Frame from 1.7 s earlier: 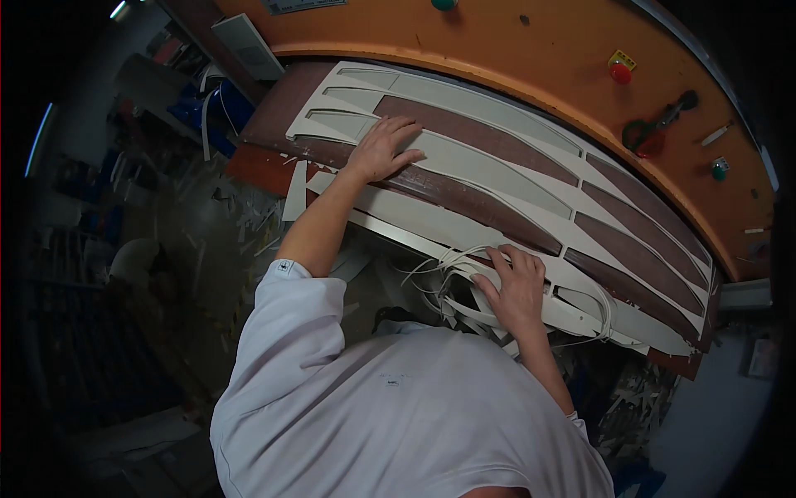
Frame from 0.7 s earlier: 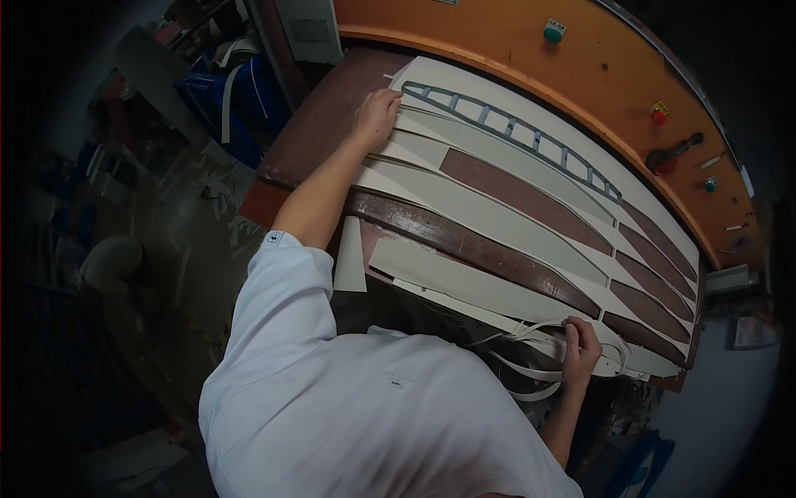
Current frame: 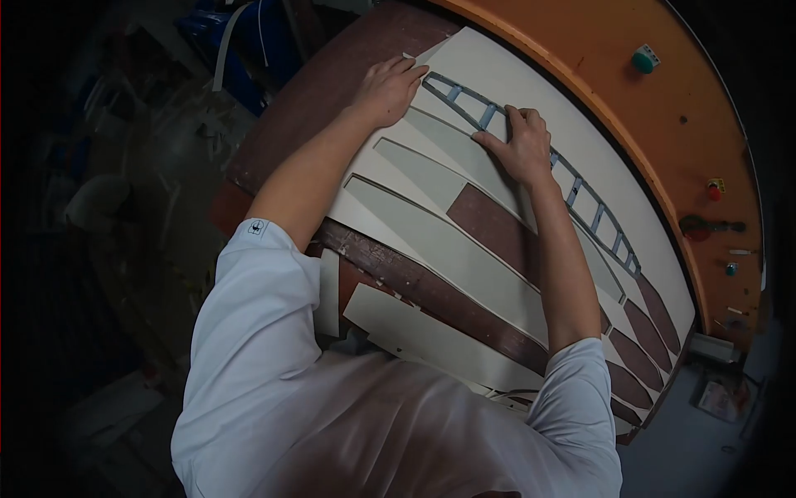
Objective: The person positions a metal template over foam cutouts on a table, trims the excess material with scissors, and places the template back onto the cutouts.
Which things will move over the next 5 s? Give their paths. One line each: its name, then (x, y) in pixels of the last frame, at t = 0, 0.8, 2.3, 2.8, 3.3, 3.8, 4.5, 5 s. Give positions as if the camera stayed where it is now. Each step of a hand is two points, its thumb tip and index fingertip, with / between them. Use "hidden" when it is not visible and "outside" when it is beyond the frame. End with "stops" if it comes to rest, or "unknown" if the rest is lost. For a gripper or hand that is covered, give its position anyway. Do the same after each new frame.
ladder-shaped metal cutting template: (555, 162) (726, 362) hidden (682, 423) (730, 384) hidden hidden hidden
stack of tapered white foam cutouts: (561, 178) (740, 347) hidden (572, 471) (477, 415) (458, 338) (456, 342) (488, 420)

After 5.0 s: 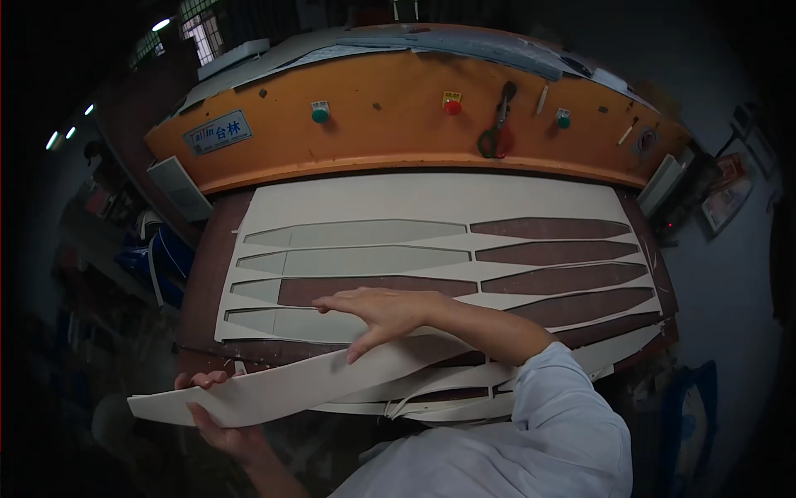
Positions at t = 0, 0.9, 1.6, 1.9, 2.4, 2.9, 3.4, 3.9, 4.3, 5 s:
stack of tapered white foam cutouts: (298, 385) (476, 460) (717, 431) (684, 457) (687, 439) (687, 439) (687, 439) (687, 439) (687, 439) hidden
large white foam sheet with cut holes: (454, 268) (454, 268) (454, 268) (454, 268) (454, 268) (454, 268) (454, 268) (454, 268) (452, 281) (454, 292)
left hand: (189, 407)/(183, 371) outside/(451, 467) (737, 424)/(731, 417) (648, 448)/(652, 430) outside/(554, 495) (586, 491)/(578, 481) (551, 485)/(545, 474) (472, 480)/(471, 470) (412, 451)/(410, 438) (358, 258)/(352, 249)
right hand: (348, 356)/(336, 321) outside unknown

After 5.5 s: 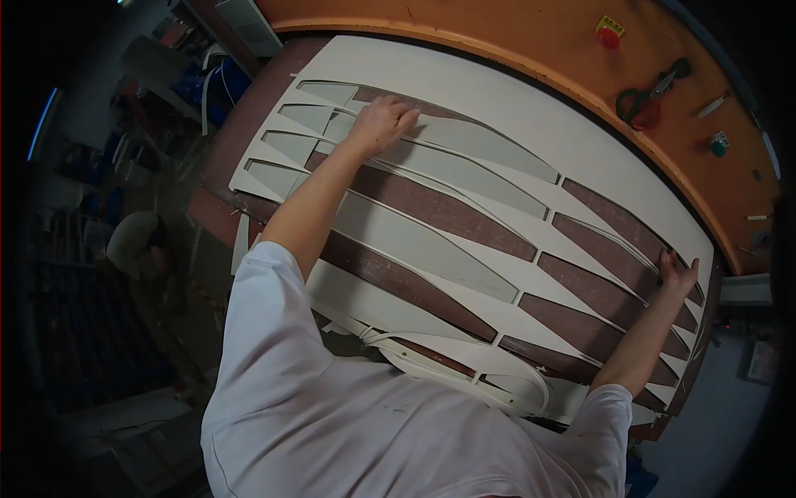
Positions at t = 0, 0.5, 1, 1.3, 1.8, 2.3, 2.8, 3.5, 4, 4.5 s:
large white foam sheet with cut holes: (510, 218) (510, 217) (515, 211) (515, 211) (511, 225) (510, 233) (523, 238) (519, 230) (509, 218) (509, 218)
left hand: (411, 115)/(407, 109) (406, 72)/(411, 82) (406, 74)/(408, 84) (409, 74)/(408, 85) (363, 72)/(368, 76) (344, 73)/(349, 74) (348, 72)/(352, 74) stops

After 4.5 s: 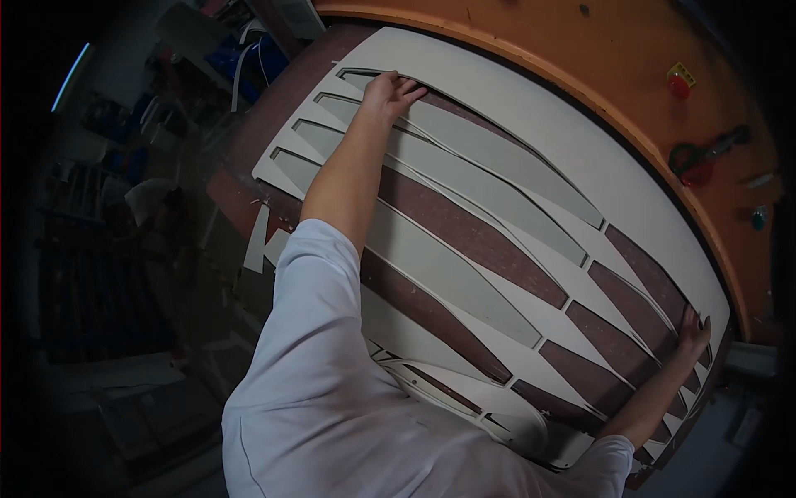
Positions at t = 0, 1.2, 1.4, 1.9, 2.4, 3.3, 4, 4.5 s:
large white foam sheet with cut holes: (541, 249) (552, 241) (558, 228) (567, 207) (567, 210) (569, 199) stops
left hand: (395, 70)/(405, 70) (405, 70)/(404, 75) (404, 71)/(402, 76) (388, 73)/(388, 78) (388, 77)/(388, 82) (378, 74)/(381, 82) (373, 83)/(382, 91) (375, 76)/(377, 86)

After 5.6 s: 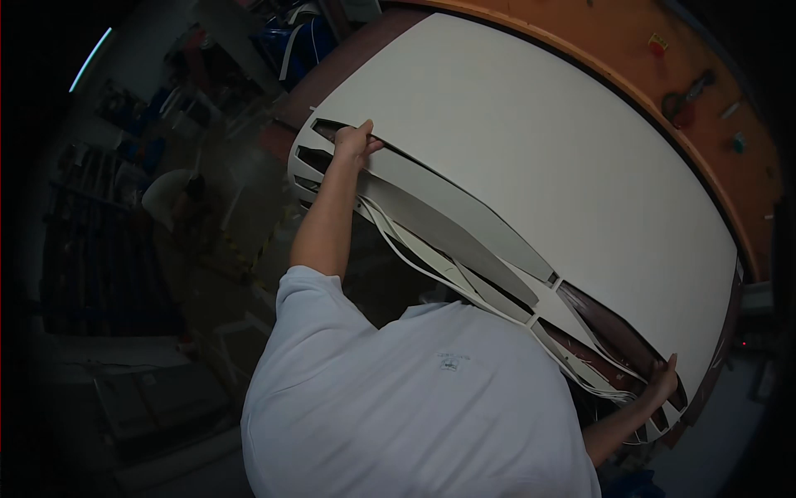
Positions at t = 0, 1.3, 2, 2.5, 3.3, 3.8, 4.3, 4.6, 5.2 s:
large white foam sheet with cut holes: (547, 224) (559, 242) (553, 228) (553, 228) (594, 262) (606, 277) (610, 297) (633, 317) (624, 324)
scissors with red and green handles: (687, 98) (687, 98) (689, 129) (697, 314) (724, 416) (720, 401) (718, 417) (711, 431) (702, 442)
left hand: (370, 121)/(370, 128) (383, 142)/(352, 131) (428, 388)/(411, 378) (476, 428)/(470, 417) (657, 441)/(665, 431) (668, 432)/(679, 411) (674, 435)/(681, 420) (674, 442)/(683, 423) (669, 430)/(667, 432)
right hand: (676, 354)/(666, 362) (702, 237)/(701, 242) (669, 145)/(683, 156) (693, 338)/(694, 322) (705, 425)/(723, 407) (704, 413)/(718, 391) (701, 429)/(718, 403) (694, 440)/(706, 417) (696, 445)/(688, 432)

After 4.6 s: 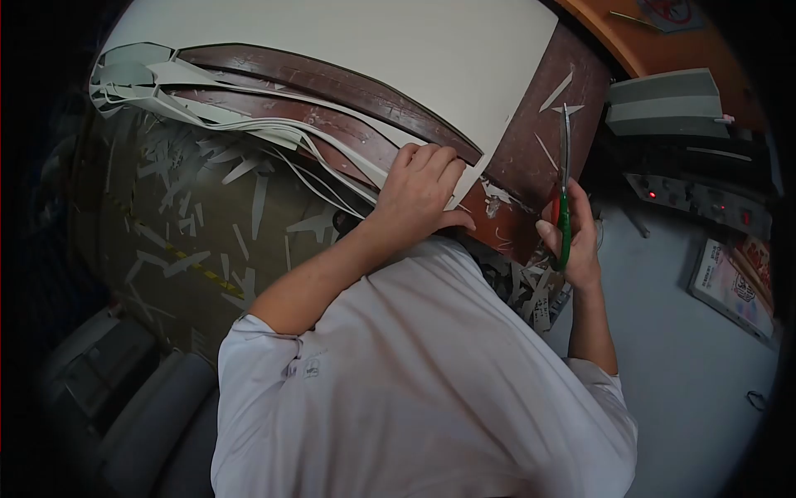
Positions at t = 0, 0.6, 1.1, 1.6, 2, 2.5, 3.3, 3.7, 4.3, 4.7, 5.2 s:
large white foam sheet with cut holes: (342, 56) (330, 67) (331, 58) (326, 38) (305, 23) (300, 30) (279, 28) (281, 23) (293, 1) (247, 2) (247, 2)
scissors with red and green handles: (563, 189) (550, 222) (534, 190) (515, 219) (509, 238) (526, 249) (242, 224) (242, 150) (166, 182) (71, 201) (75, 107)
left hand: (469, 219)/(460, 169) (460, 200)/(445, 200) (470, 197)/(455, 204) (463, 208)/(447, 209) (460, 201)/(445, 200) (409, 208)/(382, 218) (212, 220)/(211, 225) (173, 211)/(184, 213) (220, 234)/(217, 226) (207, 249)/(207, 245) (163, 207)/(165, 206)
right hand: (538, 226)/(556, 178) (554, 241)/(533, 220) (534, 203)/(510, 203) (524, 210)/(515, 210) (521, 225)/(508, 211) (525, 225)/(501, 193) (310, 188)/(311, 130) (294, 117)/(307, 75) (206, 126)/(221, 79) (87, 168)/(101, 121) (93, 92)/(104, 73)

